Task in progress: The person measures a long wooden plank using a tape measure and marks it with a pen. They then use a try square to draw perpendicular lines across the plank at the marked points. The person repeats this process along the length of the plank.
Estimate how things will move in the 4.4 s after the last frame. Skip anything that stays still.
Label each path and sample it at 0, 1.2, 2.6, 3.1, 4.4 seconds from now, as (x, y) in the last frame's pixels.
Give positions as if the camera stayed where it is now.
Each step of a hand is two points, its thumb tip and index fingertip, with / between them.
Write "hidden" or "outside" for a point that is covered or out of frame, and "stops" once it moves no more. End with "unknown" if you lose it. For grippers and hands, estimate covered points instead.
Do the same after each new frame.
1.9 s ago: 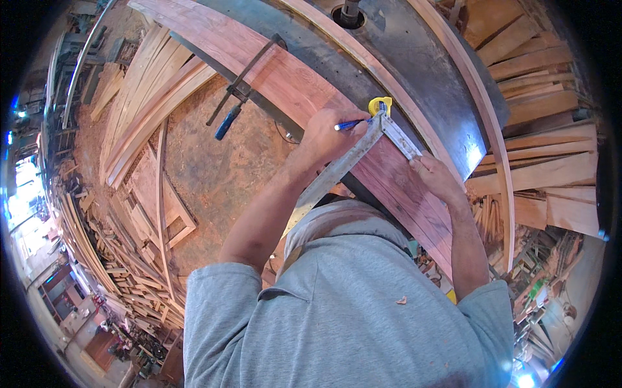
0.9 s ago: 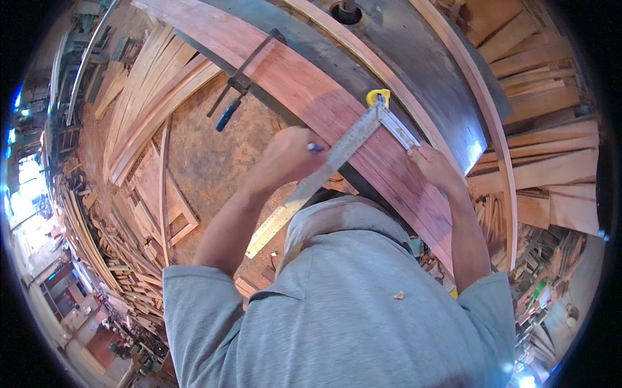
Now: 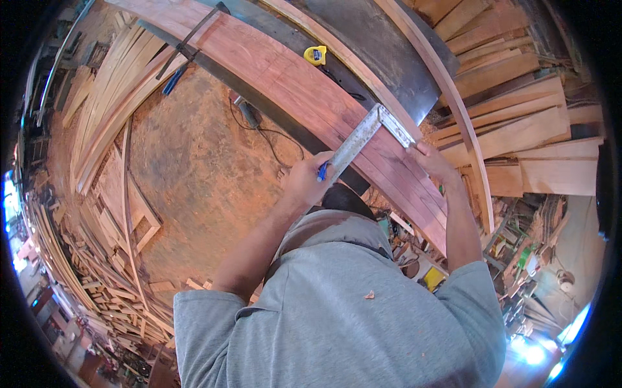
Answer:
blue pen: (323, 171) (327, 174) (359, 138) (355, 138) (294, 161)
left hand: (333, 168)/(335, 156) (340, 170)/(340, 162) (369, 137)/(369, 130) (361, 141)/(355, 136) (296, 151)/(311, 145)

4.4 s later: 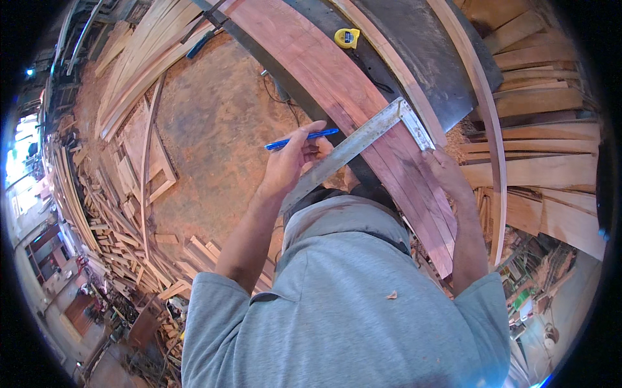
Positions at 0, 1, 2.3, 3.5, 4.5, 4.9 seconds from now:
metal try square: (360, 140) (375, 163) (380, 163) (357, 165) (338, 98) (361, 63)
blue pen: (302, 139) (279, 142) (311, 183) hidden hidden hidden
left hand: (305, 129)/(324, 126) (266, 127)/(292, 131) (327, 183)/(326, 172) (402, 82)/(393, 75) (270, 327)/(285, 312) (235, 247)/(235, 238)
right hand: (425, 154)/(424, 155) (432, 169)/(438, 173) (407, 146)/(420, 137) (358, 144)/(366, 141) (401, 112)/(405, 112) (368, 51)/(376, 53)

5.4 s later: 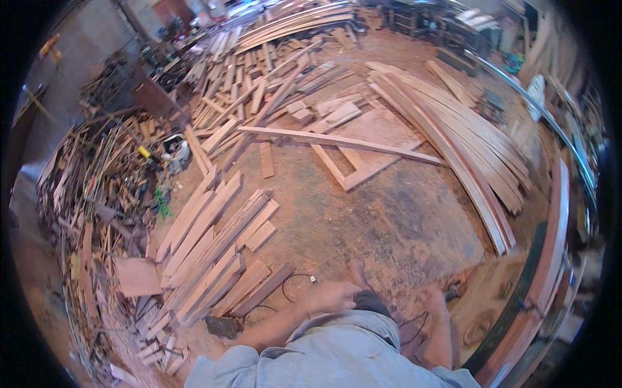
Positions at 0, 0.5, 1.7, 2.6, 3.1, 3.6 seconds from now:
left hand: (353, 302)/(357, 288) (275, 282)/(277, 289) (214, 154)/(217, 160) (193, 106)/(194, 109) (198, 84)/(199, 89) (207, 61)/(207, 63)
right hand: (420, 294)/(423, 291) (371, 231)/(379, 228) (248, 105)/(254, 108) (235, 74)/(236, 81) (221, 77)/(225, 79) (206, 71)/(208, 71)

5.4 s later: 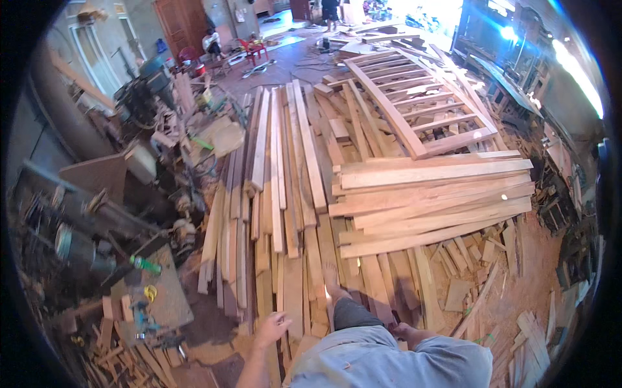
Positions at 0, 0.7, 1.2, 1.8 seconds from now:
left hand: (293, 324)/(287, 315) (265, 257)/(263, 266) (248, 126)/(248, 132) (252, 116)/(250, 122)
right hand: (384, 330)/(388, 332) (326, 150)/(326, 156) (328, 137)/(333, 145) (312, 92)/(315, 96)

